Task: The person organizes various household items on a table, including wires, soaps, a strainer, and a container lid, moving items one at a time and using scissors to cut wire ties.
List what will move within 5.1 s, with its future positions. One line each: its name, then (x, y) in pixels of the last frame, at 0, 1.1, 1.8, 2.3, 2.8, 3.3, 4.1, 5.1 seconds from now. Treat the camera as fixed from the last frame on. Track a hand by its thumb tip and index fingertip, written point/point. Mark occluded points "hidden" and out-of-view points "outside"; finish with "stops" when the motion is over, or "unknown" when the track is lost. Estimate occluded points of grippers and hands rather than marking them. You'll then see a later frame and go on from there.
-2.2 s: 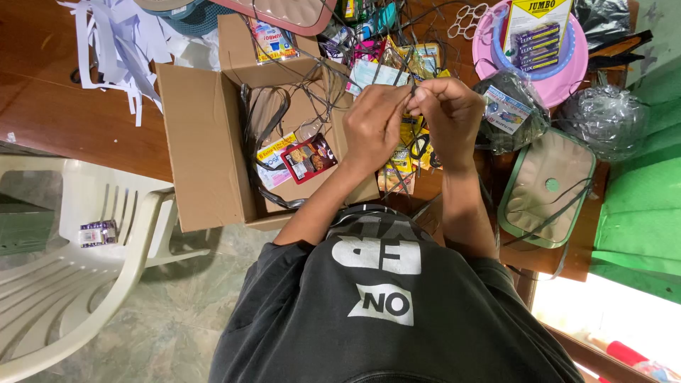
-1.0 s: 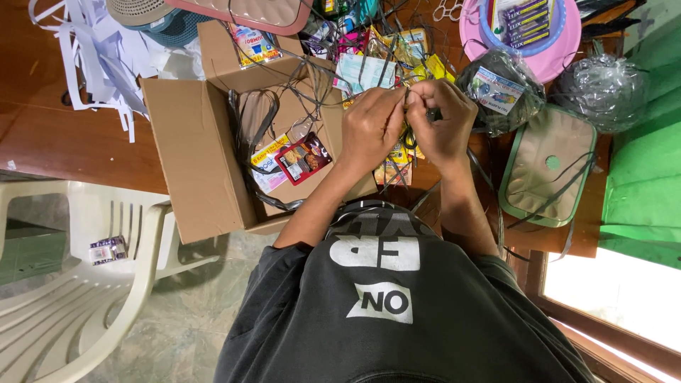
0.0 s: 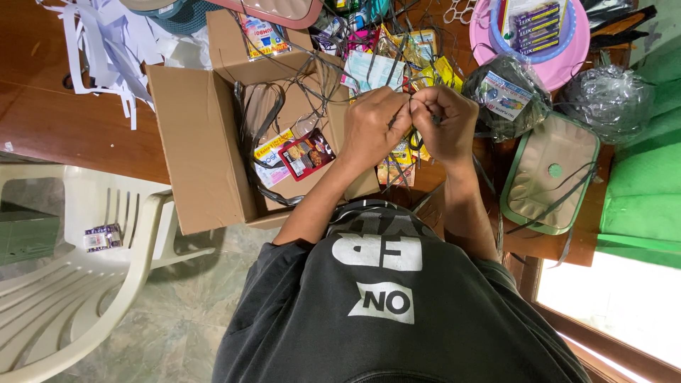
black plastic string: (411, 98) (405, 103) (402, 102) (406, 83) (359, 153) (353, 130) (359, 134) (409, 121)
left hand: (409, 105)/(406, 102) (398, 110)/(396, 111) (389, 110)/(396, 118) (370, 127)/(372, 127) (334, 129)/(334, 131) (329, 103)/(343, 104) (328, 83)/(344, 76) (374, 94)/(385, 96)
right hand: (418, 102)/(418, 105) (410, 105)/(410, 107) (413, 100)/(413, 101) (490, 38)/(482, 39) (585, 29)/(583, 20) (377, 154)/(374, 137) (398, 154)/(393, 144) (445, 142)/(432, 152)

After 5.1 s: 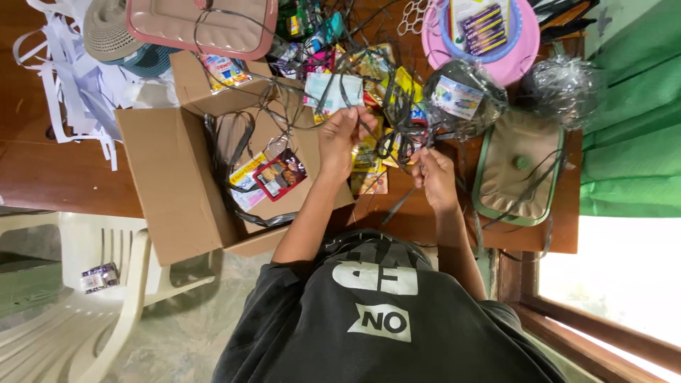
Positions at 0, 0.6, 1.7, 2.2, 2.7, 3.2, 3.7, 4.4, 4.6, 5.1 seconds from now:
black plastic string: (388, 133) (365, 133) (394, 126) (399, 126) (396, 129) (395, 128) (396, 129) (396, 137) (405, 131) (396, 122)
left hand: (351, 111)/(362, 111) (347, 102)/(353, 95) (391, 131)/(390, 134) (387, 129)/(390, 118) (388, 126)/(392, 119) (386, 124)/(392, 119) (387, 125)/(394, 120) (388, 136)/(392, 130) (398, 135)/(400, 135) (388, 127)/(389, 119)
right hand: (426, 150)/(415, 160) (402, 162)/(393, 166) (409, 126)/(411, 119) (405, 126)/(404, 127) (402, 129)/(403, 129) (402, 130)/(402, 130) (404, 128)/(404, 127) (403, 138)/(400, 139) (411, 139)/(408, 139) (404, 119)/(404, 114)

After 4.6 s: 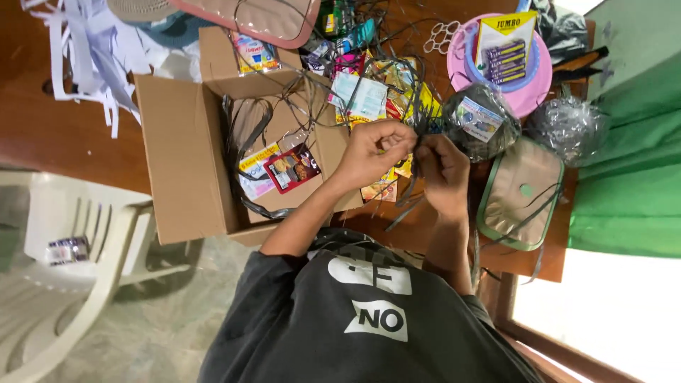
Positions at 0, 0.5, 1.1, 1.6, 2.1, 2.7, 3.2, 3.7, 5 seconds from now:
black plastic string: (417, 140) (410, 129) (426, 144) (405, 133) (403, 102) (380, 104) (427, 98) (438, 108) (350, 124)
left hand: (409, 144)/(411, 144) (402, 134)/(404, 126) (417, 144)/(421, 141) (379, 126)/(384, 124) (241, 75)/(246, 75) (209, 71)/(198, 69) (331, 106)/(327, 101) (370, 87)/(375, 104) (344, 126)/(347, 127)
right hand: (422, 149)/(419, 148) (420, 128)/(420, 122) (437, 141)/(435, 141) (442, 125)/(437, 125) (552, 143)/(547, 140) (541, 148)/(537, 148) (546, 120)/(540, 118) (572, 153)/(573, 143) (362, 121)/(355, 120)

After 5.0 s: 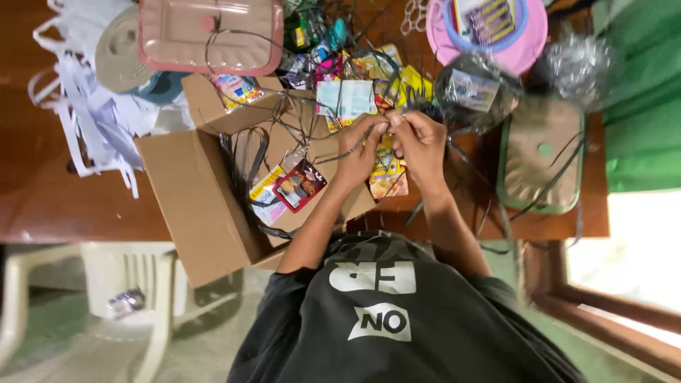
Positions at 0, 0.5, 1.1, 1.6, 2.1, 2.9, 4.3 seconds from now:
black plastic string: (387, 120) (418, 116) (396, 125) (403, 114) (416, 124) (399, 102) (350, 69)
left hand: (381, 123)/(383, 123) (305, 81)/(315, 88) (249, 94)/(260, 92) (343, 99)/(342, 97) (407, 134)/(407, 131) (192, 26)/(209, 36) outside/(286, 4)
right hand: (399, 117)/(391, 116) (534, 143)/(525, 141) (539, 151)/(528, 145) (453, 127)/(463, 133) (419, 137)/(424, 136) (583, 151)/(578, 150) (388, 75)/(385, 68)

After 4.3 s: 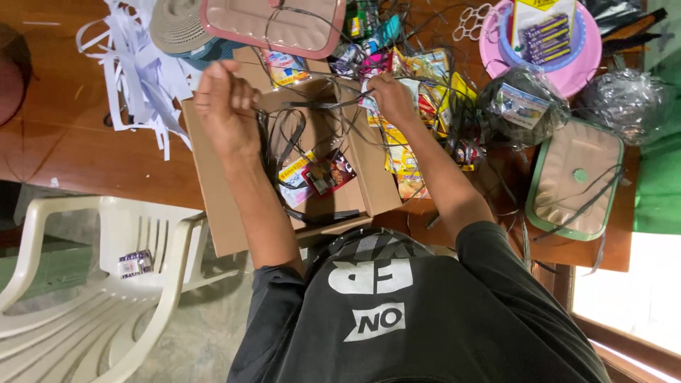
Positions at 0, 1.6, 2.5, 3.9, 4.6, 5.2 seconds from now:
black plastic string: (325, 104) (404, 115) (460, 115) (411, 117) (396, 89) hidden
blue plastic strainer: (542, 53) (542, 53) (542, 53) (507, 68) (512, 82) (419, 156)
yellow and white Jumbo packet: (526, 46) (526, 46) (526, 46) (454, 70) (470, 67) (470, 67)
purple Lux soap bundle: (553, 48) (553, 48) (553, 48) (459, 130) stops
wrapped black twine roll with label: (524, 106) (524, 106) (534, 119) (540, 158) stops
left hand: (216, 69)/(234, 70) (349, 59)/(357, 49) (450, 108)/(457, 114) (403, 104)/(411, 103) (389, 86)/(400, 84) (384, 78)/(401, 76)
right hand: (376, 93)/(371, 88) (431, 122)/(433, 121) (529, 77)/(547, 78) (521, 114)/(528, 107) (535, 135)/(539, 125) (456, 174)/(461, 152)

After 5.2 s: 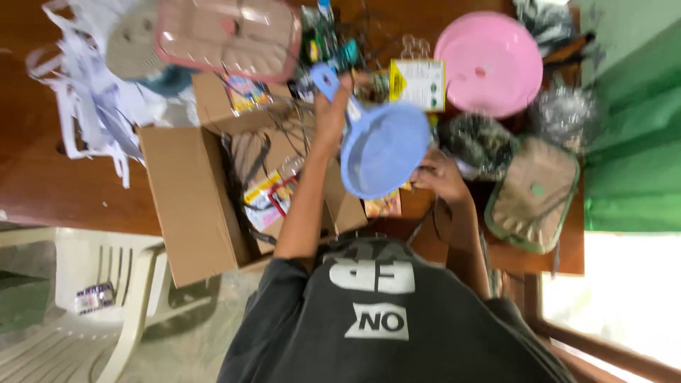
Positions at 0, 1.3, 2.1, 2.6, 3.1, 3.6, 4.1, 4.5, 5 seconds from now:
black plastic string: hidden (409, 143) (427, 77) (407, 130) (409, 132) (412, 131) (434, 119) (390, 99) (393, 95)
blue plastic strainer: (383, 147) (383, 172) (373, 143) (368, 148) (361, 141) (360, 137) (361, 140) (370, 147) (346, 141)
left hand: (348, 80)/(363, 79) (405, 138)/(402, 146) (377, 112)/(386, 114) (395, 106)/(404, 106) (382, 95)/(390, 98) (371, 86)/(380, 94) (380, 90)/(387, 96) (397, 108)/(399, 119) (376, 99)/(393, 71)
right hand: (418, 170)/(420, 151) (426, 138)/(409, 150) (483, 84)/(480, 80) (417, 135)/(421, 128) (424, 148)/(426, 143) (453, 154)/(448, 149) (450, 115)/(447, 109) (397, 91)/(392, 81) (406, 98)/(405, 92)

